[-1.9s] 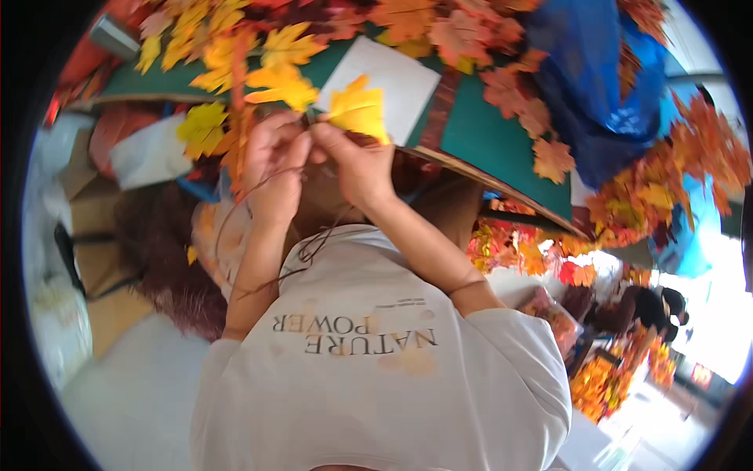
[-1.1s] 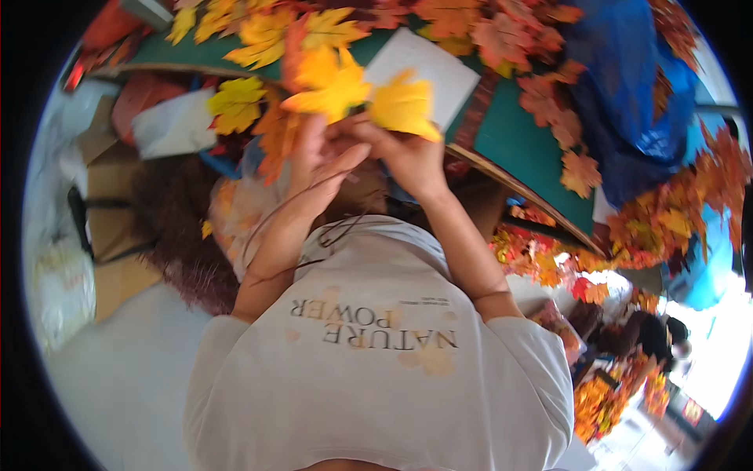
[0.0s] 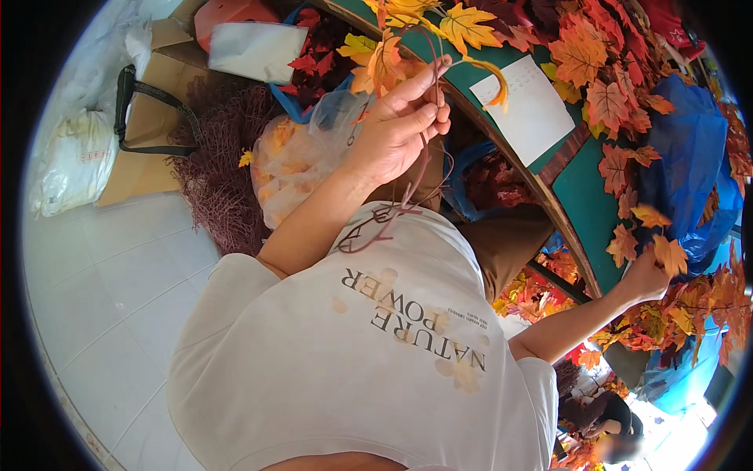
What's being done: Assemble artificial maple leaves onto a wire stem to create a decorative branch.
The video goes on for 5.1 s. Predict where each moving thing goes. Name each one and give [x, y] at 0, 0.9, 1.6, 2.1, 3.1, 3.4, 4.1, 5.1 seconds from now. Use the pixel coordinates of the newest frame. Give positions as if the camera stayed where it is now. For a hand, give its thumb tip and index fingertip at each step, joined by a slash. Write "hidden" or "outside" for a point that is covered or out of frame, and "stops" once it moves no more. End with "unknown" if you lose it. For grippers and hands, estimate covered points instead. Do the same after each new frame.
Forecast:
brown wire stem with maple leaves: [433, 88] [454, 136] [472, 135] [480, 141] [485, 138] [487, 143] [488, 146] [414, 124]
orange-yellow maple leaf sprig: [659, 238] [511, 135] [507, 124] [511, 131] [518, 133] [521, 136] [522, 140] [449, 109]
left hand: [438, 107]/[444, 62] [483, 149]/[477, 139] [472, 144]/[466, 122] [483, 146]/[469, 127] [492, 146]/[482, 136] [493, 146]/[485, 138] [495, 153]/[487, 145] [438, 114]/[419, 94]
right hand: [656, 245]/[662, 249] [502, 145]/[509, 137] [502, 138]/[506, 131] [503, 141]/[501, 135] [507, 146]/[508, 138] [508, 147]/[507, 139] [506, 150]/[503, 145] [444, 133]/[446, 106]

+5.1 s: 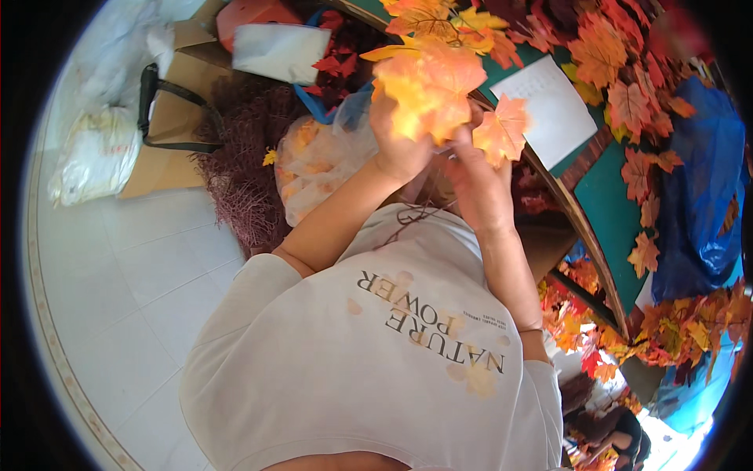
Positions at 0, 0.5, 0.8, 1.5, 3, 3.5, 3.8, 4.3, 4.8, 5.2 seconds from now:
brown wire stem with maple leaves: [429, 124] [360, 116] [359, 113] [417, 146] [449, 120] [486, 117] [489, 130] [489, 135] [481, 131] [481, 128]
orange-yellow maple leaf sprig: [465, 108] [387, 82] [384, 82] [416, 120] [432, 108] [440, 107] [448, 115] [452, 113] [454, 116] [458, 111]
salmon and orange maple leaf sprig: hidden hidden hidden hidden [680, 95] [610, 99] [537, 99] [538, 106] [536, 131] [546, 123]
left hand: [454, 113]/[435, 93] [405, 64]/[391, 45] [401, 63]/[398, 47] [449, 130]/[457, 107] [457, 125]/[475, 104] [509, 131]/[514, 97] [514, 136]/[517, 100] [515, 140]/[518, 104] stops
right hand: [459, 132]/[462, 105] [400, 125]/[391, 120] [414, 125]/[420, 97] [472, 150]/[469, 137] [677, 109]/[681, 106] [598, 124]/[601, 117] [539, 130]/[538, 122] [536, 134]/[536, 127] [528, 138]/[533, 132] [528, 141]/[526, 135]

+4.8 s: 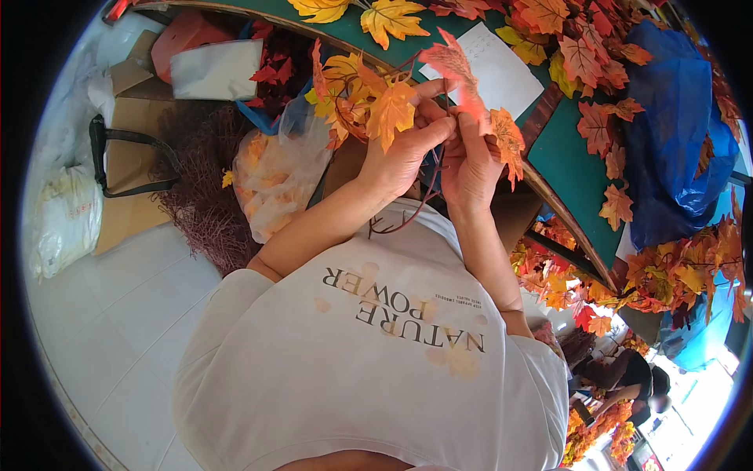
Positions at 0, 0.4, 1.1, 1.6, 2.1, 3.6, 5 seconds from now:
brown wire stem with maple leaves: [418, 118] [417, 114] [421, 109] [351, 120] [333, 101] [457, 137] [482, 139]
orange-yellow maple leaf sprig: [386, 108] [390, 102] [378, 111] [318, 116] [300, 88] [435, 89] [456, 106]
salmon and orange maple leaf sprig: [476, 106] [487, 96] [469, 99] [371, 66] [356, 43] [525, 86] [498, 76]
red and burgundy maple leaf sprig: hidden hidden outside outside outside [501, 115] [539, 146]
left hand: [452, 121]/[451, 87] [450, 123]/[451, 84] [442, 122]/[444, 87] [348, 109]/[367, 108] [331, 105]/[356, 77] [503, 144]/[512, 142] [516, 150]/[519, 138]
right hand: [468, 115]/[473, 108] [469, 118]/[467, 111] [451, 118]/[447, 113] [397, 80]/[399, 79] outside [514, 146]/[510, 133] [526, 157]/[529, 155]

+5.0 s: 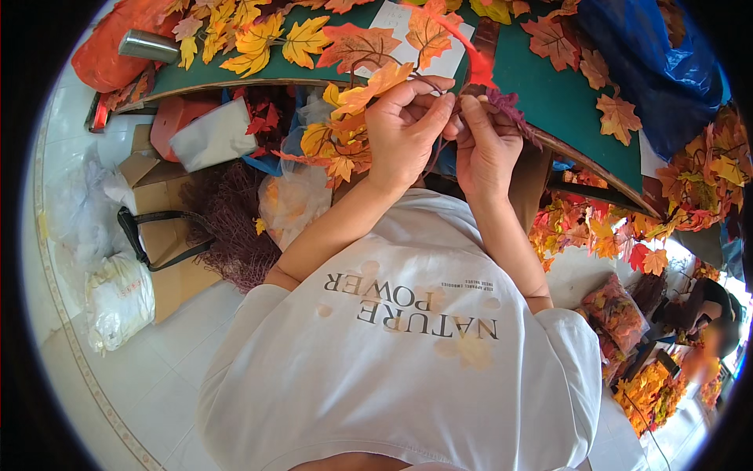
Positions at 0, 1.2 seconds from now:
brown wire stem with maple leaves: [412, 106] [343, 108]
salmon and orange maple leaf sprig: [394, 41] [318, 22]
red and burgundy maple leaf sprig: [485, 85] [357, 77]
left hand: [452, 99]/[451, 87] [365, 104]/[361, 89]
right hand: [470, 101]/[474, 99] [384, 128]/[397, 91]

